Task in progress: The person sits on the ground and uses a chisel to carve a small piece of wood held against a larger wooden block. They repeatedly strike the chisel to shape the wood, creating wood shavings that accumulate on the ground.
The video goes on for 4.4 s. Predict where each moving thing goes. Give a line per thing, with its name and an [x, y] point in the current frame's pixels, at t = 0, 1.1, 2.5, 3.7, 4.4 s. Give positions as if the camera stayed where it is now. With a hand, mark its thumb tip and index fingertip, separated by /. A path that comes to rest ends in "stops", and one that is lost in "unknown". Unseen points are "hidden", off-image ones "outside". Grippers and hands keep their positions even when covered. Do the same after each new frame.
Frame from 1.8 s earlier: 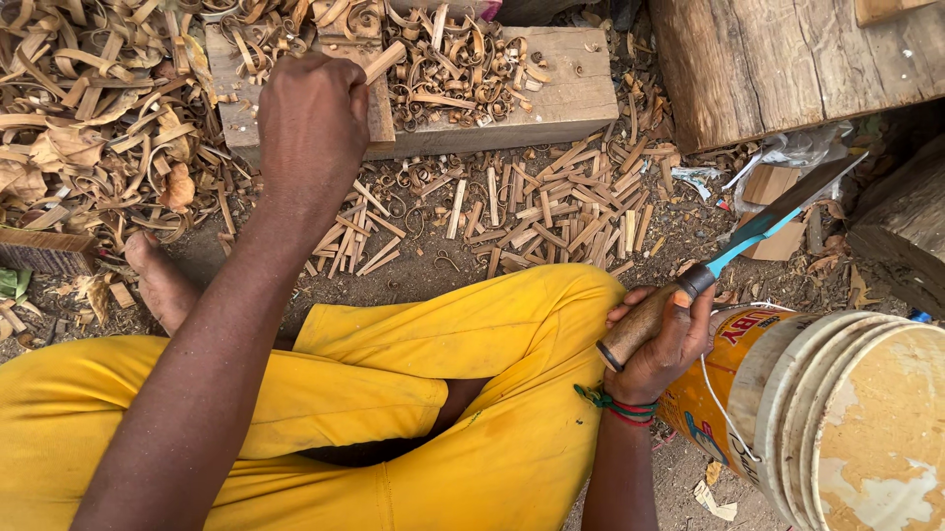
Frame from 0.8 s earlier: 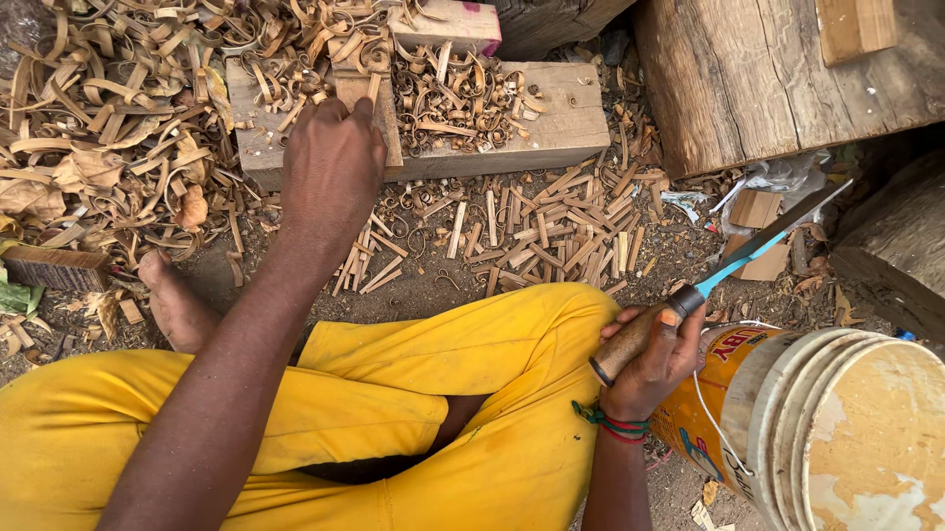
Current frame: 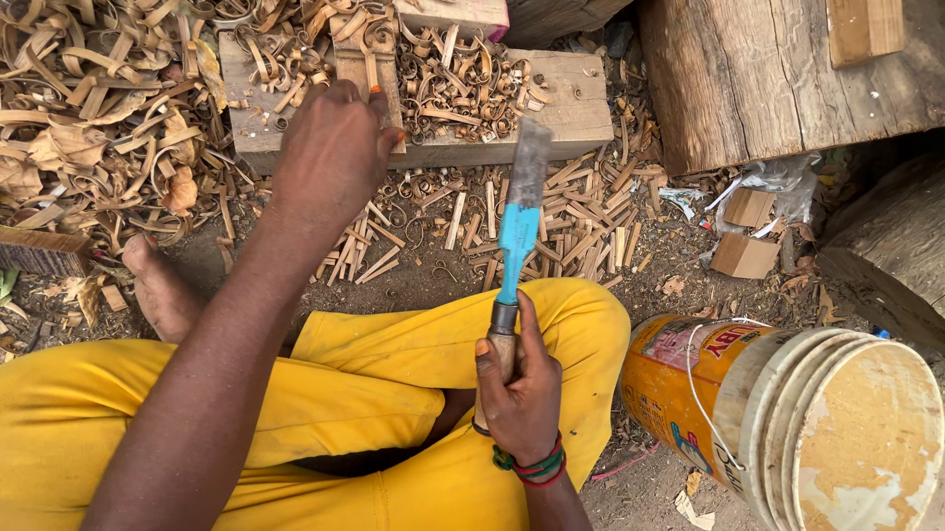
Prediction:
wide chisel with blue blade and wooden handle: [514, 265] [420, 265] [417, 267] [400, 251] [384, 182]
small thin wooden stick: [371, 74] [376, 77] [374, 81] [379, 102] hidden
left hand: [391, 147]/[377, 116] [354, 151]/[378, 102] [356, 153]/[378, 103] [477, 248]/[527, 256] [441, 143]/[488, 142]
right hand: [481, 347]/[513, 295] [422, 360]/[433, 303] [422, 354]/[430, 303] [403, 349]/[418, 297] [381, 274]/[396, 215]

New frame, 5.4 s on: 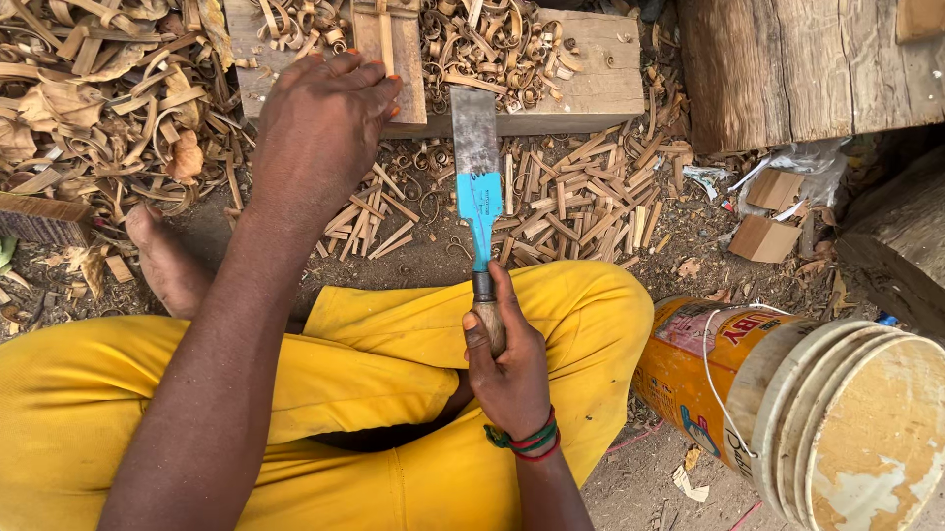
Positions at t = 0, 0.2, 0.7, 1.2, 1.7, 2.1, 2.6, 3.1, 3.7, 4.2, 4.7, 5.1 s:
wide chisel with blue blade and wooden handle: [481, 233] [471, 234] [461, 235] [442, 250] [438, 246] [437, 247] [434, 243] [420, 173] [449, 191] [479, 221] [461, 225] [455, 245]
small thin wooden stick: [387, 44] [388, 48] [397, 50] [394, 49] [394, 47] [394, 49] [392, 63] [392, 63] [392, 63] [392, 38] [393, 50] [395, 51]
left hand: [388, 109]/[394, 90] [398, 110]/[399, 90] [377, 108]/[398, 84] [360, 116]/[392, 86] [361, 120]/[392, 83] [356, 117]/[392, 82] [370, 136]/[397, 97] [415, 142]/[412, 106] [317, 116]/[359, 61] [397, 117]/[406, 85] [381, 108]/[399, 87] [373, 103]/[395, 82]
right hand: [467, 317]/[492, 263] [462, 320]/[480, 267] [460, 323]/[476, 270] [445, 338]/[459, 282] [440, 340]/[455, 282] [441, 342]/[455, 284] [435, 333]/[451, 269] [413, 268]/[432, 211] [444, 276]/[461, 216] [473, 306]/[493, 258] [459, 308]/[474, 264] [451, 332]/[469, 282]

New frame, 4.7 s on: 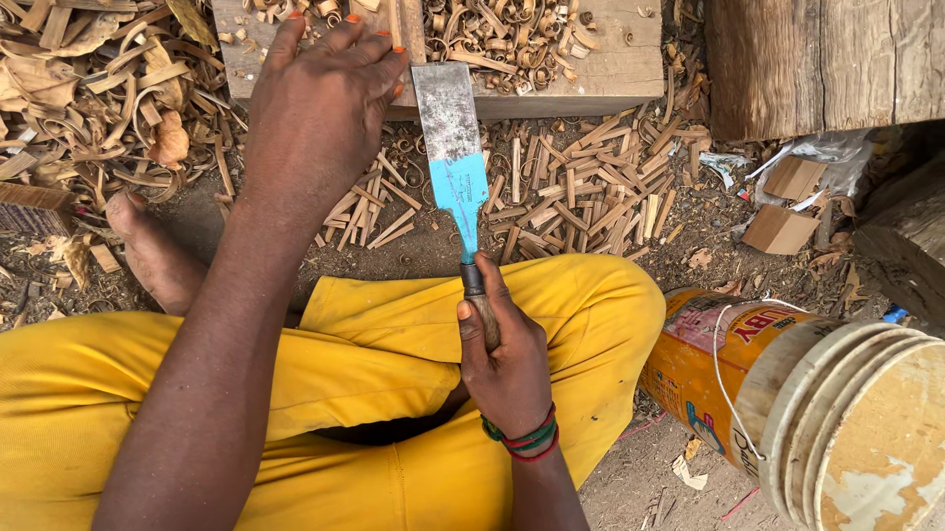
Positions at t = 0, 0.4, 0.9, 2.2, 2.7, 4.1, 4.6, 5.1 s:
wide chisel with blue blade and wooden handle: [465, 218] [459, 240] [438, 241] [394, 133] [490, 234] [461, 243] stops
small thin wooden stick: [396, 24] [398, 25] [396, 28] hidden [393, 54] [391, 27] [392, 32] [401, 41]
left hand: [382, 88]/[401, 66] [373, 82]/[397, 60] [353, 98]/[394, 61] [400, 95]/[400, 37] [326, 68]/[360, 13] [378, 93]/[403, 66] [387, 95]/[394, 78] [364, 79]/[399, 67]
right hand: [462, 307]/[479, 260] [452, 332]/[473, 280] [437, 340]/[457, 282] [387, 242]/[412, 176] [470, 321]/[496, 266] [457, 332]/[474, 282] [459, 332]/[475, 280] [455, 339]/[474, 284]

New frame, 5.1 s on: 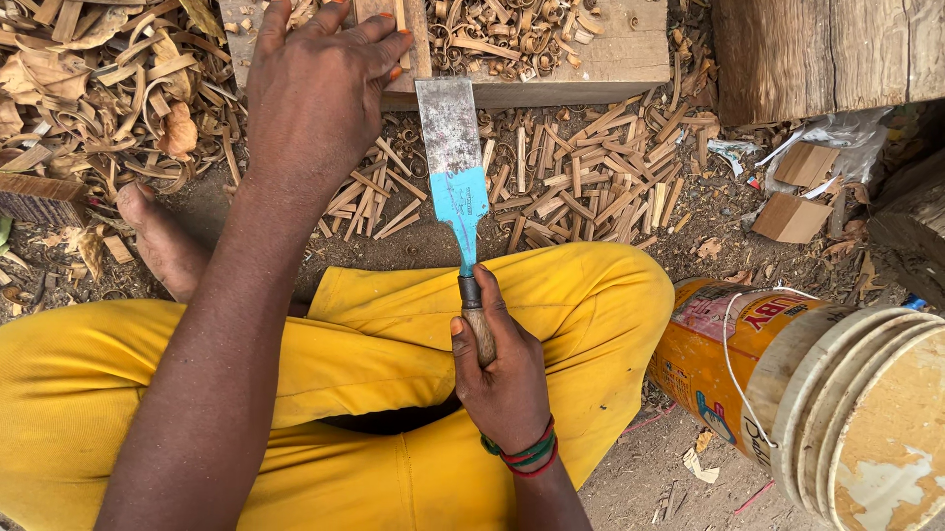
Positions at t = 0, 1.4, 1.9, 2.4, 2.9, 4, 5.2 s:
wide chisel with blue blade and wooden handle: [465, 230] [438, 230] [439, 230] [439, 230] [446, 222] [414, 135] [445, 221]
left hand: [365, 64]/[400, 51] [361, 78]/[396, 46] [363, 80]/[398, 47] [361, 78]/[396, 47] [358, 75]/[389, 38] [460, 99]/[511, 104] [367, 96]/[390, 67]
right hand: [458, 324]/[476, 269] [440, 326]/[457, 271] [442, 327]/[458, 272] [439, 324]/[454, 272] [454, 307]/[462, 265] [404, 234]/[418, 170] [443, 319]/[460, 258]

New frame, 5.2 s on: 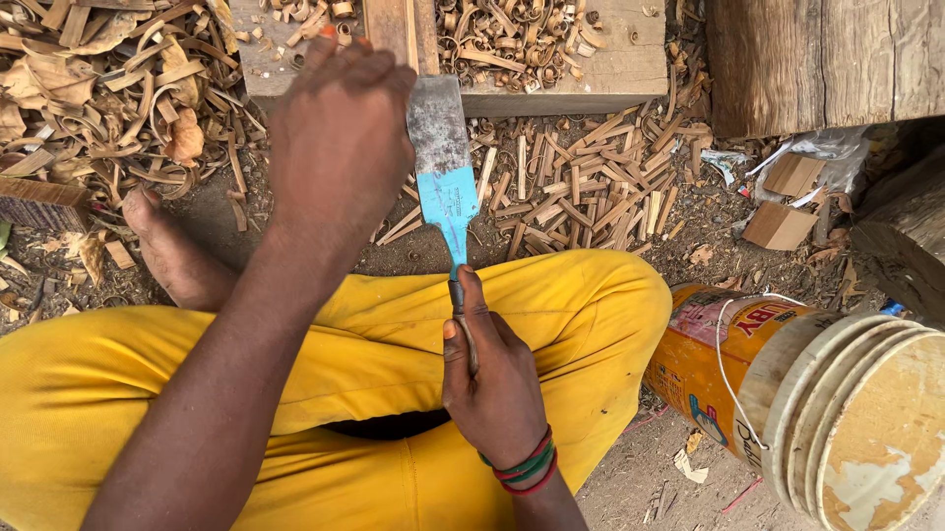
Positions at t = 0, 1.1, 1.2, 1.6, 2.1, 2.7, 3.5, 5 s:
wide chisel with blue blade and wooden handle: [453, 232] [433, 152] [458, 181] [465, 239] [430, 186] [497, 175] [485, 213] [510, 211]
small thin wooden stick: [411, 32] [411, 32] [411, 32] [411, 32] [411, 32] [411, 32] [411, 41] [418, 66]
left hand: [377, 108]/[401, 79] [400, 108]/[418, 64] [338, 130]/[389, 79] [391, 142]/[421, 107] [420, 157]/[414, 128] [386, 97]/[404, 52] [426, 90]/[414, 54] [437, 108]/[417, 50]
right hand: [450, 328]/[468, 269] [423, 259]/[441, 188] [449, 270]/[474, 206] [458, 331]/[476, 274] [423, 285]/[440, 220] [472, 265]/[500, 211] [476, 299]/[496, 247] [493, 295]/[516, 243]

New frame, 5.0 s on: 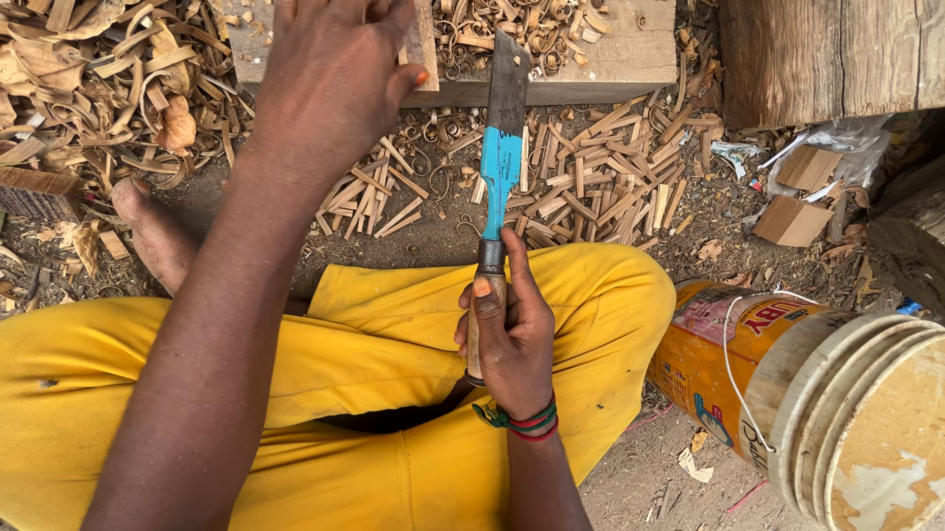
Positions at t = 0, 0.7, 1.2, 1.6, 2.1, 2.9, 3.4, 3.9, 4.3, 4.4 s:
wide chisel with blue blade and wooden handle: [498, 198] [464, 231] [449, 224] [430, 229] [429, 229] [424, 211] [404, 125] [487, 200] [442, 233] [442, 229]
small thin wooden stick: [402, 44] [396, 29] [398, 23] hidden hidden [394, 18] stops
left hand: [421, 89]/[400, 27] [369, 66]/[387, 30] [355, 81]/[386, 18] [351, 80]/[384, 19] [351, 77]/[385, 18] [421, 167]/[415, 139] [401, 84]/[403, 32] [337, 55]/outside [355, 77]/[394, 27] [363, 68]/[397, 38]
right hand: [478, 284]/[505, 231] [495, 335]/[484, 262] [439, 326]/[461, 264] [427, 333]/[445, 268] [423, 334]/[442, 263] [419, 310]/[439, 253] [388, 238]/[412, 162] [463, 298]/[493, 239] [439, 330]/[459, 272] [439, 328]/[458, 270]

